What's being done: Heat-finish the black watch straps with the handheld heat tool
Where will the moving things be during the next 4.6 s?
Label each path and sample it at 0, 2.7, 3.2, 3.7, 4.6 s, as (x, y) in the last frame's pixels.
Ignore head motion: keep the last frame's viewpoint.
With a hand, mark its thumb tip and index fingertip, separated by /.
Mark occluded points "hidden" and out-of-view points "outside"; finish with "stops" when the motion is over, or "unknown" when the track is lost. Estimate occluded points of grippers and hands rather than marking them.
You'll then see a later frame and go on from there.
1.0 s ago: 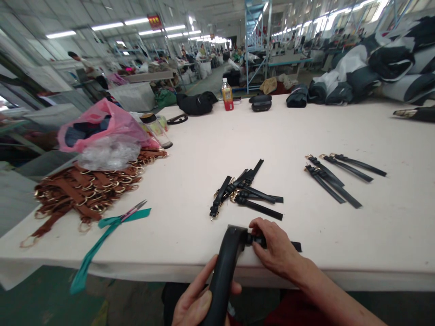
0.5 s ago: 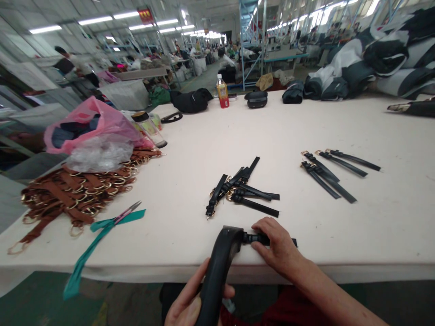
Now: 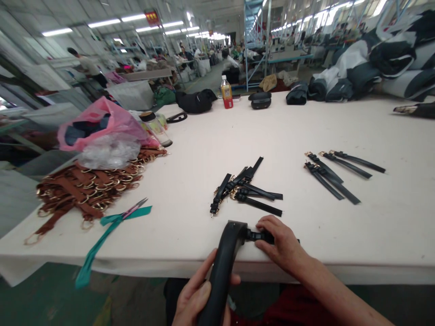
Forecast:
black strap with gold buckle: (268, 237) (313, 185) stops
black strap with gold buckle: (259, 205) (253, 203) (259, 226) (265, 234) (267, 237)
right hand: (262, 242)/(257, 231) (265, 198)/(263, 191) (254, 229)/(251, 225) (252, 234)/(252, 231) (253, 235)/(253, 231)

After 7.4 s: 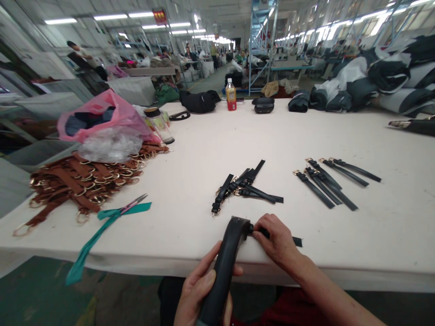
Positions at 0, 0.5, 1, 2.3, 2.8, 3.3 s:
left hand: (215, 269)/(221, 245) (214, 266)/(223, 243) (210, 260)/(217, 237) (215, 268)/(221, 243) unknown
right hand: (257, 233)/(257, 234) (259, 233)/(257, 227) (260, 232)/(256, 230) (261, 234)/(257, 231) (261, 236)/(256, 240) (261, 241)/(257, 233)

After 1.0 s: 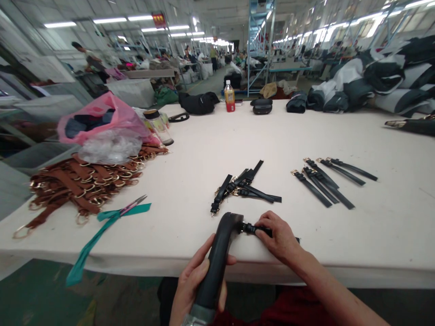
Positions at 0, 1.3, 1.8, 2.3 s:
right hand: (259, 231)/(255, 230) (260, 233)/(256, 231) (259, 236)/(255, 239) (260, 241)/(256, 233)

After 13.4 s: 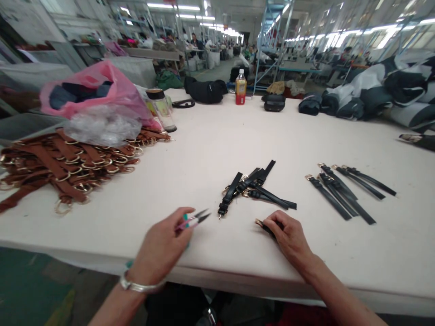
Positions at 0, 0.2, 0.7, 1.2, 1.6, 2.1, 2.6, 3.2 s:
black strap with gold buckle: (273, 234) (272, 234) (280, 238) (280, 242) (282, 243) (281, 240) (288, 245) (269, 194)
pink thread snips with teal ribbon: (192, 220) (241, 237) (256, 236) (256, 236) (248, 229) (259, 230) (260, 236) (233, 231)
left hand: (190, 224)/(193, 217) (242, 242)/(246, 233) (253, 240)/(257, 227) (252, 243)/(255, 236) (254, 235)/(249, 221) (266, 240)/(260, 240) (268, 244)/(266, 242) (243, 236)/(239, 229)
right hand: (265, 219)/(269, 229) (266, 220)/(268, 230) (263, 223)/(266, 232) (273, 221)/(277, 234) (280, 246)/(282, 234) (273, 247)/(271, 238) (277, 249)/(276, 241) (262, 191)/(264, 187)

